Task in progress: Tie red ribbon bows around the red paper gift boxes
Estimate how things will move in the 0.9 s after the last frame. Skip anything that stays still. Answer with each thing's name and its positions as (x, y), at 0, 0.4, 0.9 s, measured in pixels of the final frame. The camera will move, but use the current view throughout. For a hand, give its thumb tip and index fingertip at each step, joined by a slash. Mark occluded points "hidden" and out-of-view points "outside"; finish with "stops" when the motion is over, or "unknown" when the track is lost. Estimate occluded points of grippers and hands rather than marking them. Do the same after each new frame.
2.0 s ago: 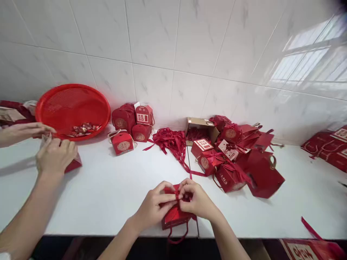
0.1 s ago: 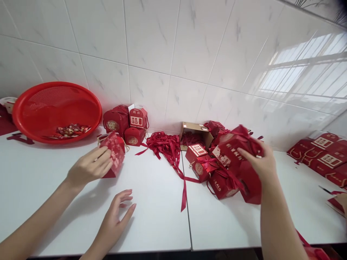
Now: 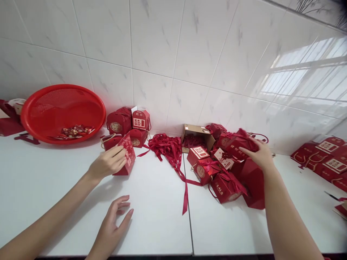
red gift box with red handle and bow: (239, 147) (231, 158) (234, 163)
left hand: (130, 208)/(128, 198) (138, 191)/(137, 186) (162, 159)/(159, 154)
right hand: (240, 147)/(247, 138) (230, 156)/(243, 145) (172, 233)/(169, 209)

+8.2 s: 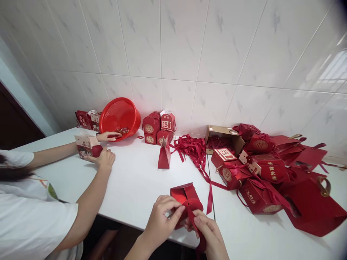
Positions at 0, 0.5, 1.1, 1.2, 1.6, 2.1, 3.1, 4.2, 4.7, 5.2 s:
red satin ribbon: (195, 222) (195, 225) (201, 223) (201, 223) (200, 222) (199, 224) (199, 218) (199, 208) (204, 220) (214, 220)
left hand: (183, 206)/(184, 211) (191, 210)/(194, 209) (194, 211)/(197, 217) (193, 210)/(197, 215) (190, 209)/(195, 203) (190, 209)/(196, 201) (191, 205)/(196, 199) (193, 208)/(197, 200) (190, 203)/(195, 187) (180, 189)/(180, 185)
right hand: (194, 215)/(188, 231) (192, 218)/(193, 241) (200, 211)/(198, 230) (199, 211)/(198, 231) (198, 210)/(196, 227) (198, 211)/(197, 230) (198, 207)/(200, 225) (196, 207)/(197, 220) (208, 211)/(203, 208) outside

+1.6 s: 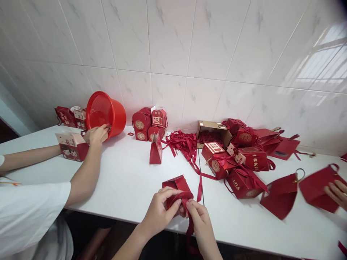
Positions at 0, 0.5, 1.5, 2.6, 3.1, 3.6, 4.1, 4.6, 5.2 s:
red gift box with gold rope handle: (177, 193) (178, 193) (178, 195) (178, 195) (178, 198) (178, 197) (182, 203) (182, 205) (185, 202)
red satin ribbon: (188, 211) (188, 213) (188, 207) (187, 198) (191, 207) (199, 206) (185, 199) (181, 198) (187, 190)
left hand: (180, 200)/(184, 194) (180, 200)/(185, 192) (180, 196)/(185, 190) (182, 198)/(186, 191) (179, 194)/(183, 179) (170, 182)/(171, 179) (170, 185)/(168, 182) (171, 192)/(170, 179) (143, 185)/(140, 183)
right hand: (187, 200)/(185, 216) (187, 201)/(185, 218) (187, 197)/(188, 214) (185, 198)/(186, 210) (195, 199)/(190, 197) (273, 248)/(252, 240) (178, 179)/(179, 192) (175, 183)/(178, 194) (210, 196)/(208, 193)

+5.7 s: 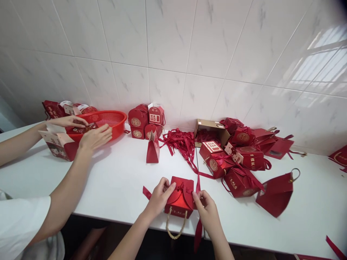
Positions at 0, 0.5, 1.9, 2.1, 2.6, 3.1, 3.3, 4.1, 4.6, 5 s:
left hand: (175, 183)/(170, 190) (171, 185)/(159, 194) (171, 187)/(164, 193) (171, 184)/(165, 190) (169, 186)/(163, 194) (168, 186)/(163, 193) (166, 186)/(162, 193) (163, 191)/(161, 193) (149, 191)/(144, 194) (141, 190)/(136, 187)
right hand: (194, 193)/(198, 203) (197, 192)/(204, 196) (201, 190)/(216, 199) (200, 190)/(215, 199) (197, 192)/(210, 203) (196, 193)/(207, 203) (194, 192)/(205, 202) (200, 194)/(208, 207) (213, 197)/(220, 211) (218, 194)/(226, 211)

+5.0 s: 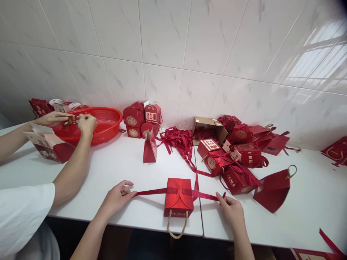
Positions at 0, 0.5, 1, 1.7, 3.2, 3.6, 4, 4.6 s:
red gift box with gold rope handle: (179, 197) (180, 197) (180, 197) (173, 199) (173, 210) (173, 210) (173, 207) (174, 201)
red satin ribbon: (179, 191) (179, 192) (178, 188) (174, 189) (185, 158) (184, 171) (179, 174) (175, 192)
left hand: (137, 191)/(133, 188) (155, 217)/(157, 220) (147, 186)/(149, 180) (136, 179)/(140, 179) (187, 156)/(185, 167) (187, 166)/(186, 179) (179, 163)/(182, 174) (121, 198)/(121, 196)
right hand: (216, 193)/(224, 209) (211, 199)/(208, 215) (196, 200)/(191, 192) (207, 189)/(208, 187) (194, 154)/(192, 153) (192, 163)/(185, 161) (192, 172)/(178, 170) (229, 201)/(230, 198)

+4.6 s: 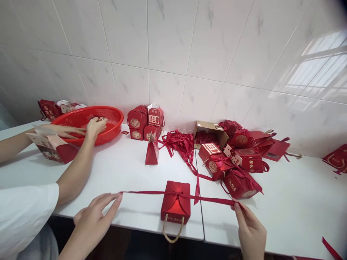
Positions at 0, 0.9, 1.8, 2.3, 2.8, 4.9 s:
left hand: (125, 198)/(124, 196) (166, 191)/(162, 188) (174, 203)/(179, 206) (176, 200)/(185, 206) (168, 194)/(171, 196) (186, 214)/(190, 203)
right hand: (231, 205)/(232, 202) (194, 192)/(199, 194) (182, 203)/(180, 210) (186, 204)/(188, 205) (195, 200)/(194, 201) unknown

